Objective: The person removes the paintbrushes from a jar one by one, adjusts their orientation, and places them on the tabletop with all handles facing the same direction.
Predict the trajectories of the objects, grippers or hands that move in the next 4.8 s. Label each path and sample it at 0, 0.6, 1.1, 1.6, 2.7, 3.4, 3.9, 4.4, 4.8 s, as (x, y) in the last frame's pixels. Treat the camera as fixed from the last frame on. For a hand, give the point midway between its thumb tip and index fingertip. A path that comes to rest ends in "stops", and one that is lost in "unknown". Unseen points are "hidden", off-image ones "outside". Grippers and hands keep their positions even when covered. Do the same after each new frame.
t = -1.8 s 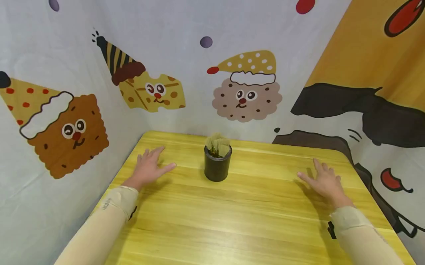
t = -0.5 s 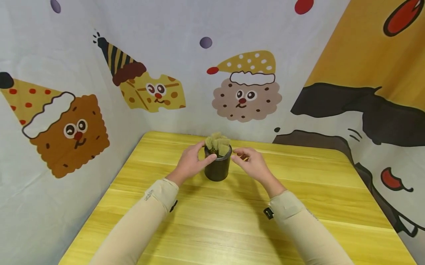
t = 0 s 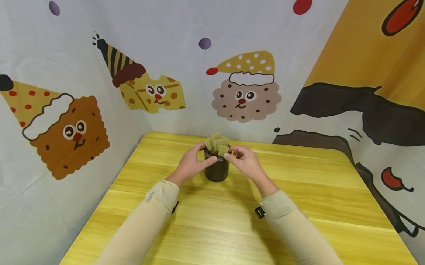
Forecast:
narrow paintbrush with orange handle: hidden hidden hidden hidden (228, 146) (237, 141) (241, 147) (244, 154) (243, 156)
right hand: (227, 153) (222, 154) (220, 154) (220, 152) (239, 137) (252, 132) (255, 134) (252, 136) (249, 140)

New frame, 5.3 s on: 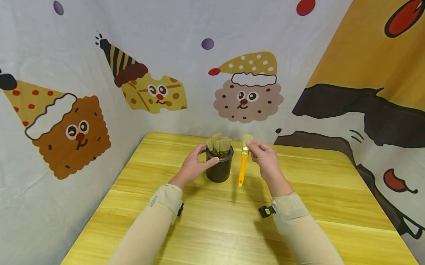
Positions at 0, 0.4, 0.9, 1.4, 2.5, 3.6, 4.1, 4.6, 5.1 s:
narrow paintbrush with orange handle: (244, 160) (244, 163) (243, 166) (243, 169) (242, 178) (242, 188) stops
right hand: (249, 145) (249, 148) (247, 151) (246, 153) (243, 161) (241, 172) (243, 176) stops

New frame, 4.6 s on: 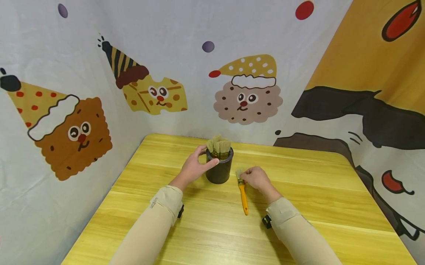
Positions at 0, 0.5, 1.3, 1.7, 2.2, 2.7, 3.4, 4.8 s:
right hand: (243, 179) (243, 179) (243, 179) (243, 178) (243, 178) (244, 176) (242, 169) (235, 156)

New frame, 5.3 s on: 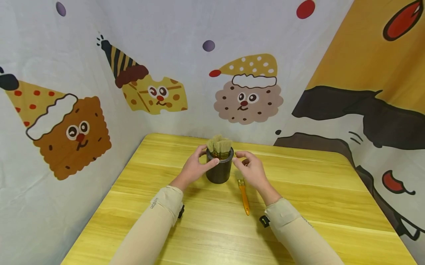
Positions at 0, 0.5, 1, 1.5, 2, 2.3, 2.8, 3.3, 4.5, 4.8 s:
wide paintbrush with orange handle: hidden hidden hidden hidden hidden hidden (221, 150) (227, 148) (252, 148) (255, 149)
right hand: (234, 157) (233, 154) (228, 151) (226, 148) (222, 152) (219, 153) (224, 143) (235, 140) (268, 145) (272, 147)

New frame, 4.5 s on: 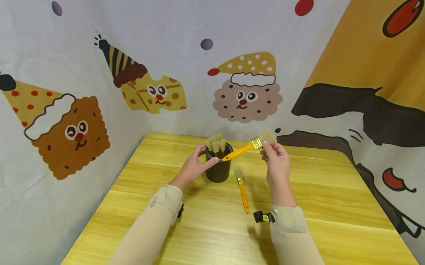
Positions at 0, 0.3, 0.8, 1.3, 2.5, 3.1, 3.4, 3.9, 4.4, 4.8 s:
wide paintbrush with orange handle: (250, 146) (252, 149) (256, 154) (253, 165) (249, 185) (252, 188) stops
right hand: (267, 143) (271, 146) (272, 149) (263, 151) (250, 166) (252, 172) (252, 175) stops

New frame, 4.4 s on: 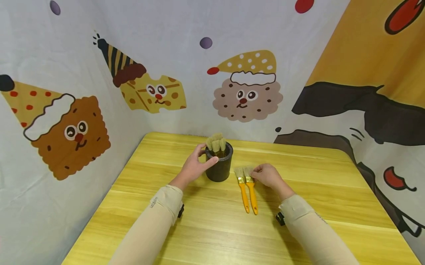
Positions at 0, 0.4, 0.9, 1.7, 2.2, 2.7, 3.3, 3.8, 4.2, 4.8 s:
narrow paintbrush with orange handle: (243, 189) (243, 189) (243, 189) (243, 189) (243, 189) (243, 191) (241, 191) (248, 192) (250, 193) (255, 195)
right hand: (253, 175) (253, 175) (254, 174) (251, 171) (245, 171) (238, 175) (236, 177) (239, 178) (239, 175) (242, 176)

